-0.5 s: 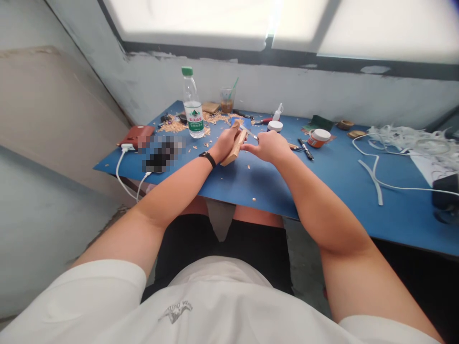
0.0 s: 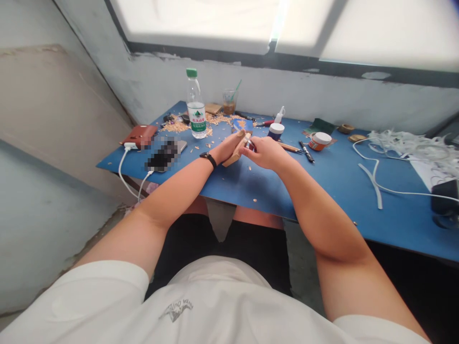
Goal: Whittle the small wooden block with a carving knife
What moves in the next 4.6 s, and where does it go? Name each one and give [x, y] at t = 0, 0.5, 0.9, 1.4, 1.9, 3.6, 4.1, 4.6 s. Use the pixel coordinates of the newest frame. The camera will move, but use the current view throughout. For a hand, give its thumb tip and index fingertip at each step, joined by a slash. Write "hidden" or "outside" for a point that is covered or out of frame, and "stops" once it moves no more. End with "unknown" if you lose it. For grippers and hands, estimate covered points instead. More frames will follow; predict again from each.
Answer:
left hand: [253, 120]/[247, 140] [252, 131]/[244, 141] [248, 132]/[240, 144] [256, 123]/[245, 141] [251, 133]/[243, 141] [248, 132]/[242, 140] [245, 129]/[243, 141] [248, 125]/[244, 141]

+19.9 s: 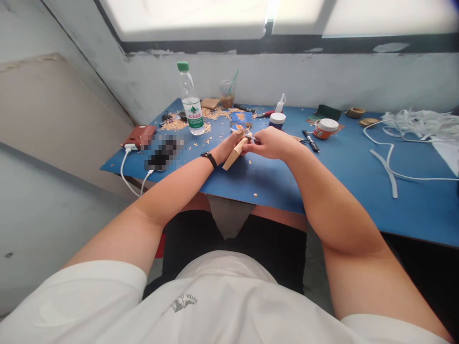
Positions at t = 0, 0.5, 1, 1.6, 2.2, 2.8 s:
left hand: [247, 118]/[246, 144] [250, 131]/[242, 148] [248, 117]/[242, 143] [250, 123]/[240, 147] [250, 124]/[240, 141] [249, 134]/[241, 147]

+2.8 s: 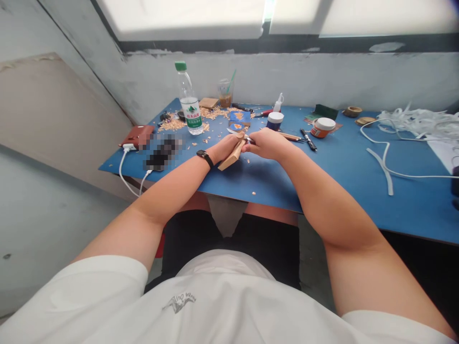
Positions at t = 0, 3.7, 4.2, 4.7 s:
left hand: [247, 133]/[239, 146] [241, 130]/[239, 145] [247, 117]/[239, 143] [240, 117]/[243, 137]
right hand: [241, 147]/[250, 148] [237, 142]/[248, 148] [238, 140]/[248, 147] [243, 137]/[249, 147]

